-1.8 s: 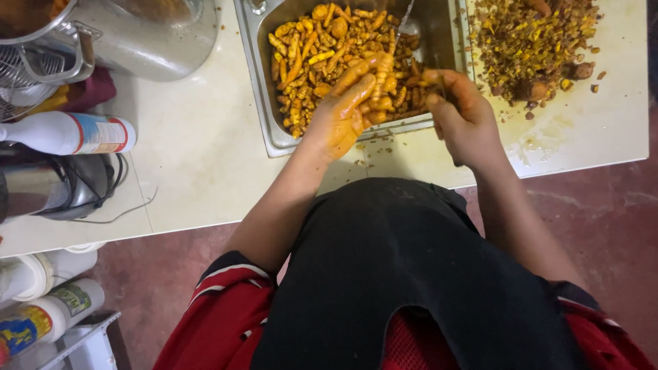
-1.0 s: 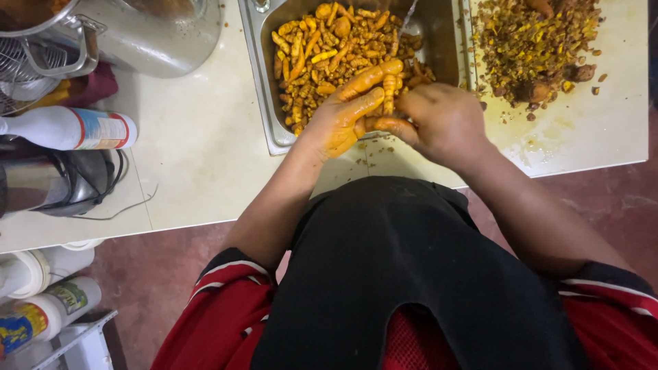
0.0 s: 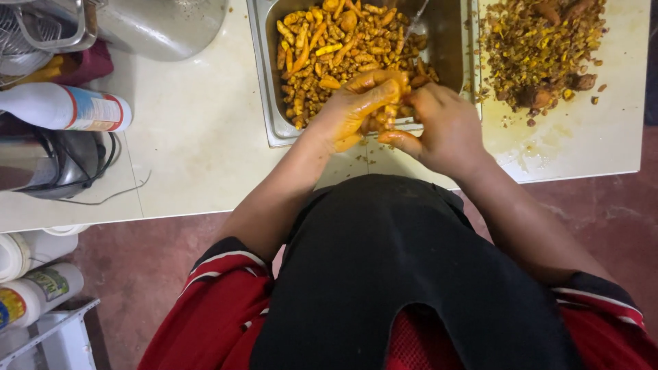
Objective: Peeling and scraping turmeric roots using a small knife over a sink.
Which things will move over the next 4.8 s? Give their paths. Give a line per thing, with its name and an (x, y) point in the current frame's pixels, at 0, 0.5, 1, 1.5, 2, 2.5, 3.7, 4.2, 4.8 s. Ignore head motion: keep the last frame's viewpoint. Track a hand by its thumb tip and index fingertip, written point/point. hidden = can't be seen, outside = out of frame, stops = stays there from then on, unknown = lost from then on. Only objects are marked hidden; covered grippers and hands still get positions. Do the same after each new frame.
left hand: (394, 90)/(402, 77) (391, 78)/(394, 81) (400, 82)/(399, 89) (394, 77)/(383, 95) (374, 65)/(391, 93) (382, 59)/(389, 104) (372, 64)/(389, 97) (390, 72)/(408, 78) (385, 92)/(397, 71)
right hand: (384, 142)/(410, 111) (385, 135)/(406, 127) (386, 138)/(410, 117) (380, 136)/(406, 133) (374, 147)/(398, 131) (374, 148)/(403, 131) (378, 142)/(402, 122) (397, 111)/(408, 118) (470, 71)/(493, 59)

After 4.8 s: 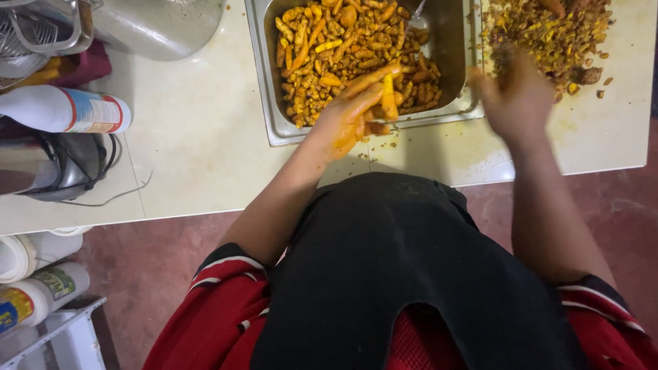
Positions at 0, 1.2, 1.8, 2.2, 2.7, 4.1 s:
turmeric root: (389, 98) (393, 106) (395, 106) (393, 108) (389, 114) (369, 117)
left hand: (384, 92)/(396, 70) (389, 93)/(398, 81) (397, 88)/(401, 86) (395, 87)/(397, 93) (397, 86)/(391, 99) (374, 73)/(371, 113)
right hand: (471, 69)/(495, 56) (395, 132)/(409, 128) (394, 131)/(410, 123) (393, 134)/(410, 129) (387, 141)/(410, 121) (402, 119)/(412, 124)

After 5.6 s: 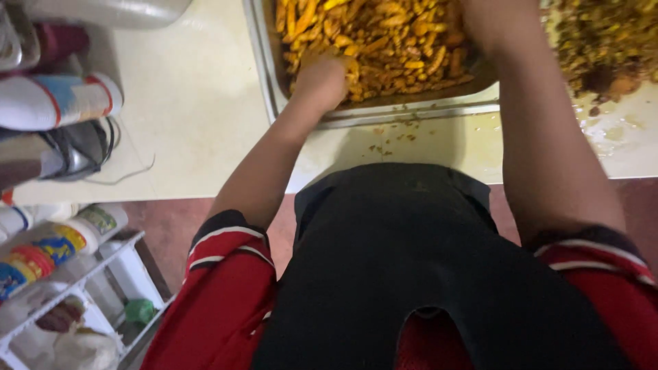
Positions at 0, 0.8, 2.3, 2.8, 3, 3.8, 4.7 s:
small black-handled knife: hidden (521, 118) (495, 111) (518, 133) (568, 144) (534, 152) (601, 168)
turmeric root: hidden outside (468, 90) (459, 89) (430, 84) hidden hidden
left hand: (351, 74)/(360, 63) outside (467, 106)/(472, 80) (447, 103)/(465, 80) (427, 83)/(445, 76) (369, 171)/(332, 113) (555, 157)/(574, 95)
right hand: (470, 8)/(483, 7) (505, 112)/(500, 100) (485, 123)/(498, 75) (523, 103)/(560, 41) (613, 68)/(633, 25) (549, 127)/(540, 110) (622, 146)/(613, 127)

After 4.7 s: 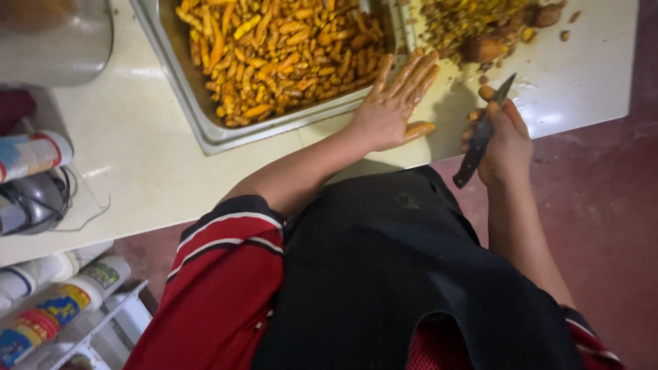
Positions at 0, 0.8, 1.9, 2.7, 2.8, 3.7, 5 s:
small black-handled knife: (484, 129) (417, 112) (394, 99) hidden hidden (372, 3) (419, 53)
right hand: (492, 105)/(482, 90) (423, 113)/(408, 96) (391, 121)/(397, 89) (414, 85)/(423, 40) (392, 82)/(394, 58) (373, 39)/outside (429, 62)/(428, 40)

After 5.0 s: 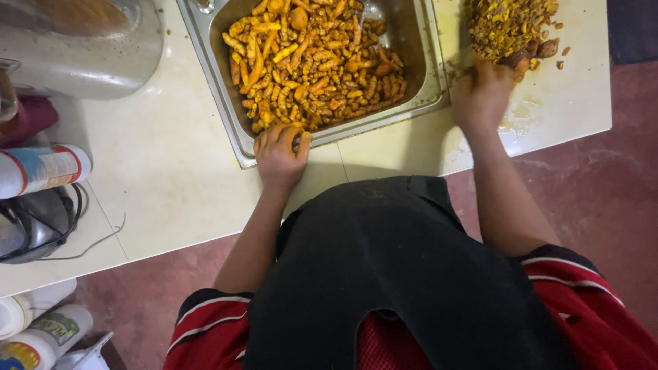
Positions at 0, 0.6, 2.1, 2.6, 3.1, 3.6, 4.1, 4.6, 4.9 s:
small black-handled knife: (460, 72) (469, 87) hidden hidden (446, 99) (458, 95) (455, 102) (447, 103) (426, 80)
turmeric root: hidden hidden hidden hidden hidden hidden (370, 17) (375, 11) (384, 40)
left hand: (306, 136)/(296, 130) (308, 133)/(298, 134) (321, 47)/(312, 22) (352, 110)/(348, 84) (315, 53)/(312, 49) (391, 85)/(391, 71) outside/(374, 12) outside/(381, 7) (384, 18)/(384, 28)
right hand: (470, 79)/(466, 62) (476, 107)/(475, 97) unknown

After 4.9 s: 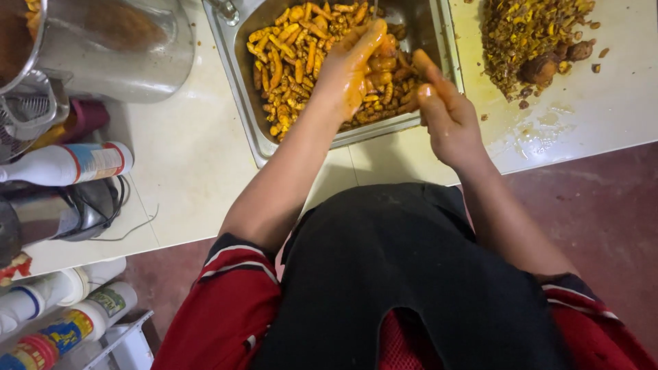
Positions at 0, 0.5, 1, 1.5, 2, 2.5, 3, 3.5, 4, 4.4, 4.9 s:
small black-handled knife: (424, 87) (394, 98) (428, 105) (430, 109) (393, 114) (487, 125) (394, 123) (418, 109) (414, 119) (392, 132) (392, 121)
turmeric root: (385, 47) (368, 66) (375, 80) (374, 79) (372, 81) (375, 95) (380, 97) (382, 105) stops
left hand: (382, 27)/(385, 35) (367, 48)/(371, 60) (369, 66)/(370, 64) (368, 76)/(365, 50) (364, 79)/(367, 61) (364, 86)/(367, 64) (370, 87)/(375, 69) (373, 93)/(377, 76) (374, 98)/(383, 72) (374, 103)/(385, 80) (377, 104)/(385, 86)
right hand: (423, 93)/(422, 55) (383, 107)/(389, 63) (425, 91)/(423, 63) (422, 110)/(425, 70) (391, 120)/(391, 93) (481, 90)/(495, 60) (392, 131)/(391, 99) (424, 116)/(425, 92) (413, 131)/(411, 98) (392, 140)/(391, 111) (392, 129)/(392, 111)

